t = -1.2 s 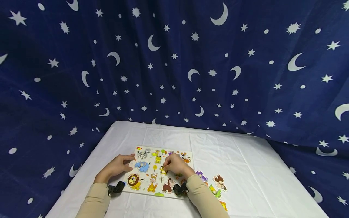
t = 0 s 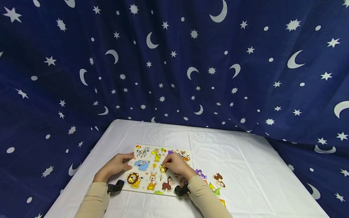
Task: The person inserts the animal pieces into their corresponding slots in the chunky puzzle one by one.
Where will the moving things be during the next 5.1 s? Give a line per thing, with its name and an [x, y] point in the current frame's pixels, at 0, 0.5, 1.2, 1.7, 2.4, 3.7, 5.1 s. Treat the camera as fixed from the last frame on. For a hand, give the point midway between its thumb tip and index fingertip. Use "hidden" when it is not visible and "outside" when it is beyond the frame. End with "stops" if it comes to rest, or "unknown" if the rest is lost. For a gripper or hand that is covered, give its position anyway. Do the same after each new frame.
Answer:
right hand: [166, 168] [167, 168] [177, 169] [187, 174] [199, 177] [205, 189] [205, 190]

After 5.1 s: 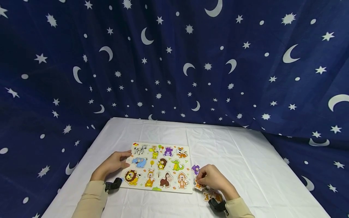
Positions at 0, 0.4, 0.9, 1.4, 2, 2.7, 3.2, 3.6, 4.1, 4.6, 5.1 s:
orange monkey puzzle piece: [199, 183] [195, 183] [187, 182] [183, 181] stops
right hand: [202, 185] [198, 184] [190, 183] [184, 183] [184, 185] [183, 185] [184, 183] [193, 176] [200, 171] stops

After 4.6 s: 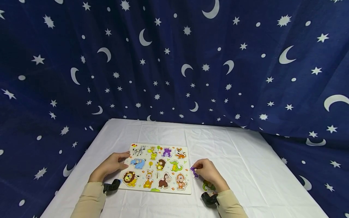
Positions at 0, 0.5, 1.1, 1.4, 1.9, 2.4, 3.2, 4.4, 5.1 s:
purple hippo puzzle piece: [195, 172] [195, 173] [195, 173] [195, 173] [195, 172] [194, 171] [191, 170] [185, 165] [182, 163]
right hand: [199, 173] [198, 174] [199, 175] [200, 173] [200, 173] [199, 171] [195, 170] [189, 166] [187, 164]

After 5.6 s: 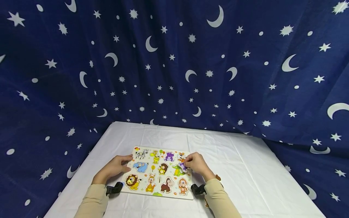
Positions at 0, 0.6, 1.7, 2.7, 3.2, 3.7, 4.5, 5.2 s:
purple hippo puzzle piece: [183, 165] [181, 161] [178, 159] [174, 158] [172, 157] stops
right hand: [188, 167] [186, 162] [183, 159] [180, 158] [178, 157] [177, 158] [174, 157] [172, 157]

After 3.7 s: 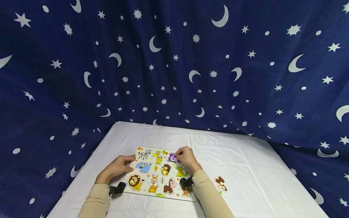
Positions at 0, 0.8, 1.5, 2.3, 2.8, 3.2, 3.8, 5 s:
right hand: [179, 159] [176, 158] [175, 158] [174, 159] [174, 158] [176, 159] [179, 160] [191, 161]

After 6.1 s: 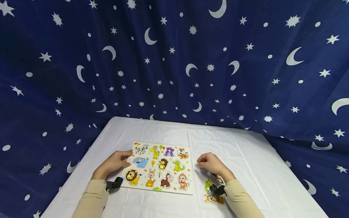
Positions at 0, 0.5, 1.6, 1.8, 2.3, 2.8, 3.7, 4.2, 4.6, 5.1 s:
green crocodile puzzle piece: [210, 186] [210, 186] [210, 187] [209, 187] [210, 187] [208, 184] [203, 182] [199, 180] [196, 176] [193, 173]
right hand: [201, 167] [203, 179] [216, 192] [216, 192] [216, 192] [213, 188] [205, 184] [201, 181] [199, 178] [196, 175]

